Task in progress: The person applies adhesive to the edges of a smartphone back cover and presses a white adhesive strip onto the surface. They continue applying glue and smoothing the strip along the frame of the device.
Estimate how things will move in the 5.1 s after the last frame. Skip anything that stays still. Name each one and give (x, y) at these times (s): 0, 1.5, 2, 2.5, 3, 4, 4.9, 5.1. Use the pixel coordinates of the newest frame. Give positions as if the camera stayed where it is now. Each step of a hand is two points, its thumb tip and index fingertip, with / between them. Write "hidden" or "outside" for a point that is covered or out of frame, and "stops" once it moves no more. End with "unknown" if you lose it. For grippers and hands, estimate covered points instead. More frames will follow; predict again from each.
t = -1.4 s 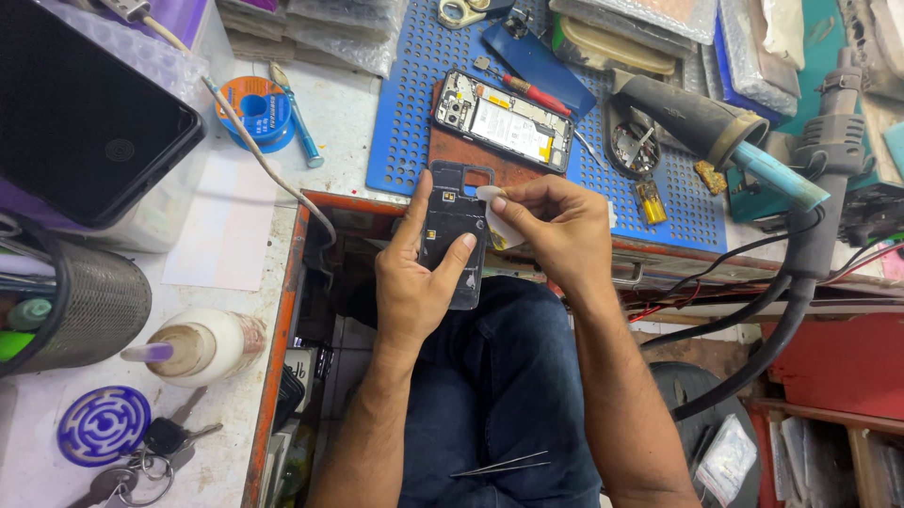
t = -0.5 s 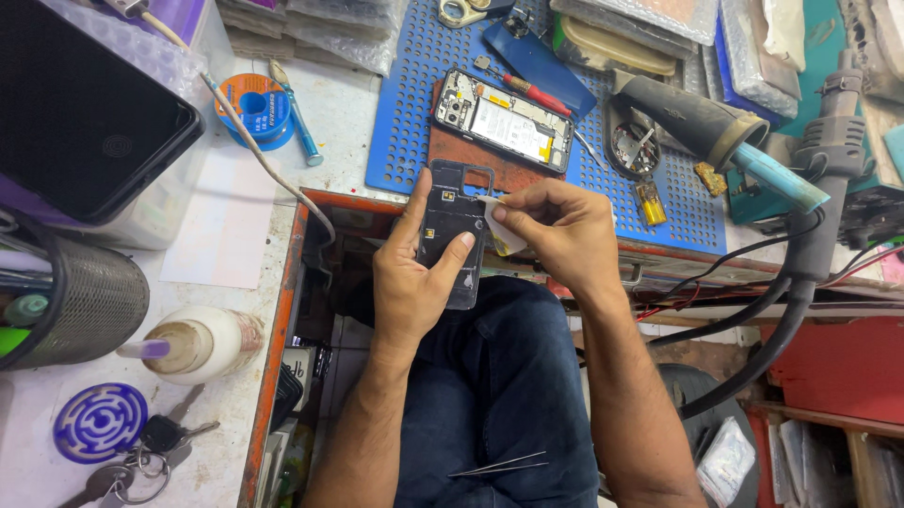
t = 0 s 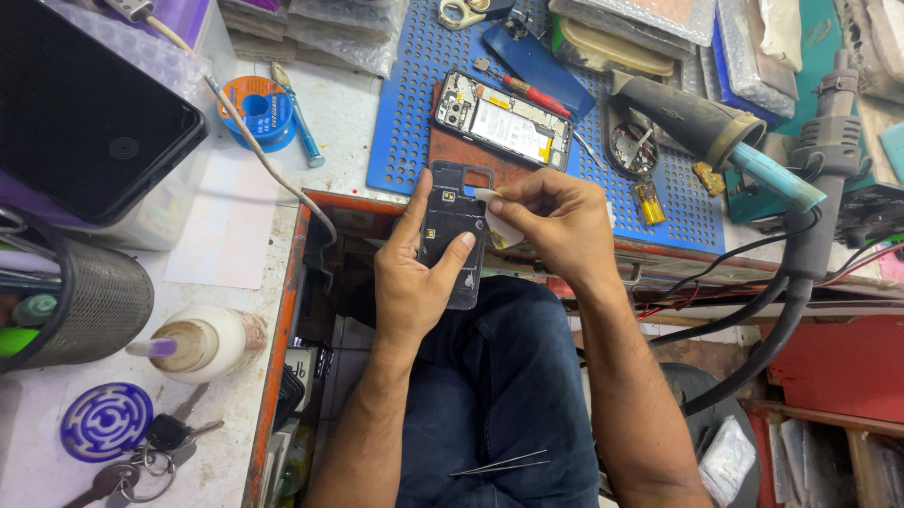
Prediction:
black smartphone back cover: (453, 236) (435, 244) (404, 290) (399, 290) (400, 290) (414, 297) (434, 270) (425, 260)
thin white card-like strip: (500, 222) (476, 200) (444, 241) (438, 242) (438, 241) hidden (471, 229) (476, 223)
white glue bottle with purple nozzle: (208, 343) (221, 334) (578, 181) (557, 193) (554, 199) (419, 239) (156, 350) (156, 350)
left hand: (467, 236)/(423, 168) (458, 246)/(397, 182) (418, 293)/(362, 231) (415, 292)/(375, 232) (414, 292)/(377, 233) (431, 284)/(391, 232) (450, 276)/(393, 217) (419, 278)/(402, 219)
right hand: (495, 204)/(502, 198) (186, 396)/(200, 281) (587, 190)/(575, 162) (576, 202)/(541, 189) (573, 203)/(535, 192) (382, 307)/(414, 196) (148, 423)/(156, 296) (366, 274)/(374, 229)

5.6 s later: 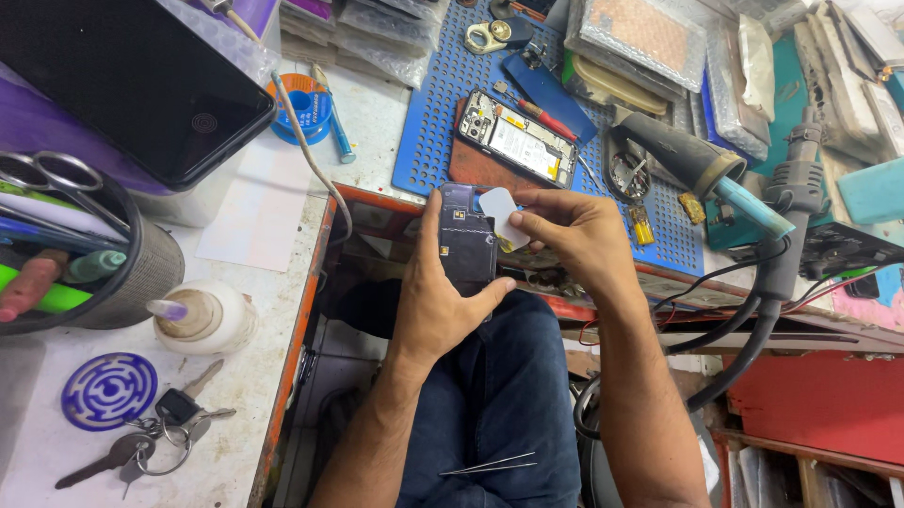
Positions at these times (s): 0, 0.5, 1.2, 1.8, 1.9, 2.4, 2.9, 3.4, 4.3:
right hand: (518, 217)/(518, 198) (509, 217)/(511, 205) (507, 217)/(509, 210) (508, 220)/(512, 213) (508, 228)/(511, 218) (507, 230)/(512, 222) (507, 224)/(513, 217) stops

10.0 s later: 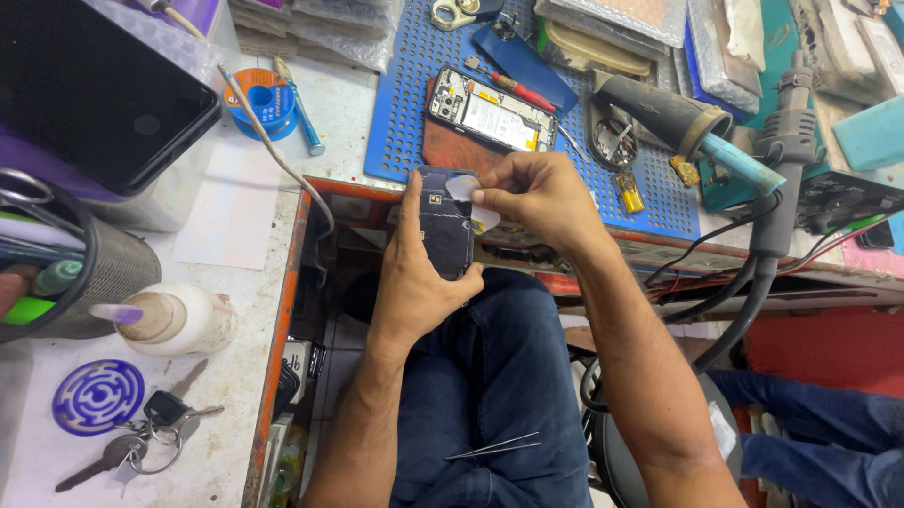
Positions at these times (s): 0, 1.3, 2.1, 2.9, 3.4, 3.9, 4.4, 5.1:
black smartphone back cover: (445, 234) (400, 235) (407, 268) (409, 268) (410, 267) (409, 265) (427, 247) (431, 235)
thin white card-like strip: (473, 202) (417, 184) (430, 221) (432, 220) (433, 220) (432, 219) (450, 205) (445, 184)
white glue bottle with purple nozzle: (175, 319) (192, 331) (543, 160) (545, 163) (546, 166) (533, 167) (170, 328) (158, 310)
left hand: (480, 266)/(408, 169) (456, 260)/(355, 185) (463, 300)/(350, 210) (463, 300)/(351, 211) (461, 300)/(350, 211) (461, 297)/(355, 210) (473, 279)/(377, 188) (481, 267)/(385, 183)
right hand: (477, 197)/(485, 192) (190, 379)/(173, 291) (555, 178)/(512, 152) (549, 174)/(512, 159) (550, 177)/(518, 163) (519, 202)/(519, 132) (149, 397)/(155, 284) (429, 180)/(436, 130)

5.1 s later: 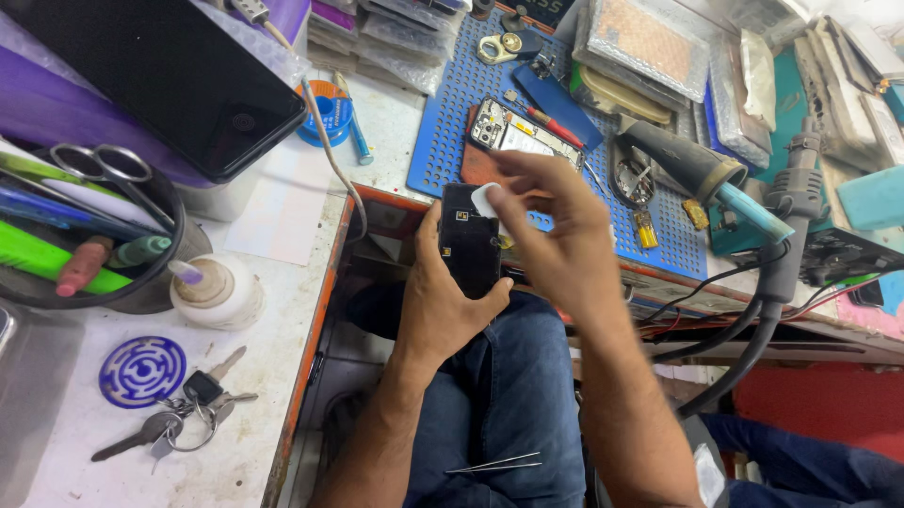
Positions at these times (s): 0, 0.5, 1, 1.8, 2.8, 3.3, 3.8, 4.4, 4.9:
black smartphone back cover: (469, 248) (480, 235) stops
thin white card-like strip: (487, 202) (512, 208) (509, 212) (506, 203) (508, 210) (510, 228) stops
left hand: (513, 282)/(431, 195) (505, 268)/(450, 176) (503, 260)/(448, 168) stops
right hand: (486, 196)/(495, 152) (524, 208)/(522, 194) (520, 212)/(520, 198) (517, 205)/(518, 191) (517, 212)/(520, 196) (519, 225)/(520, 211) stops

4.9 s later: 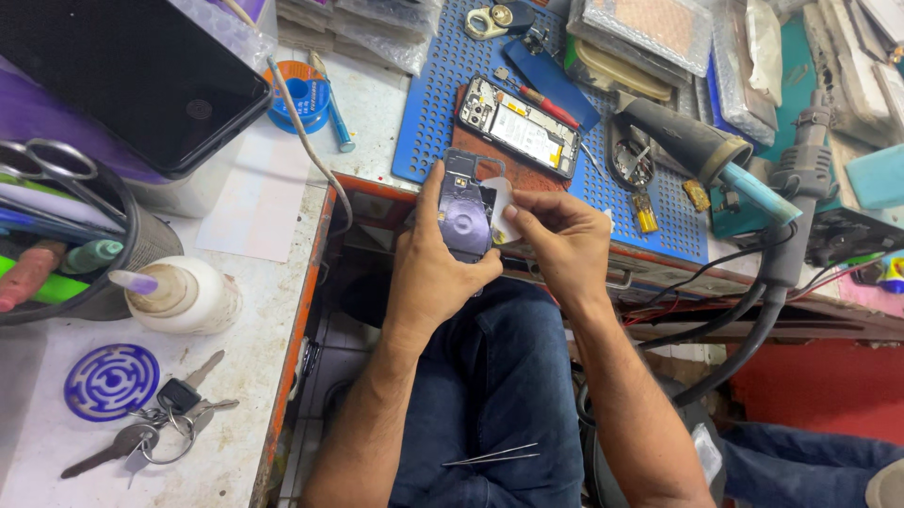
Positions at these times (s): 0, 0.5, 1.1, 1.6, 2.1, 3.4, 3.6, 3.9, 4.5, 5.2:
left hand: (495, 251)/(434, 157) (495, 250)/(435, 156) (496, 253)/(436, 154) (495, 255)/(437, 155) (493, 250)/(435, 153) (498, 255)/(433, 155) (498, 259)/(433, 157) (499, 255)/(432, 155) (509, 265)/(432, 157) (499, 261)/(432, 155)
right hand: (511, 210)/(514, 196) (513, 214)/(515, 200) (510, 195)/(511, 181) (509, 191)/(510, 181) (514, 215)/(515, 206) (510, 206)/(513, 194) stops

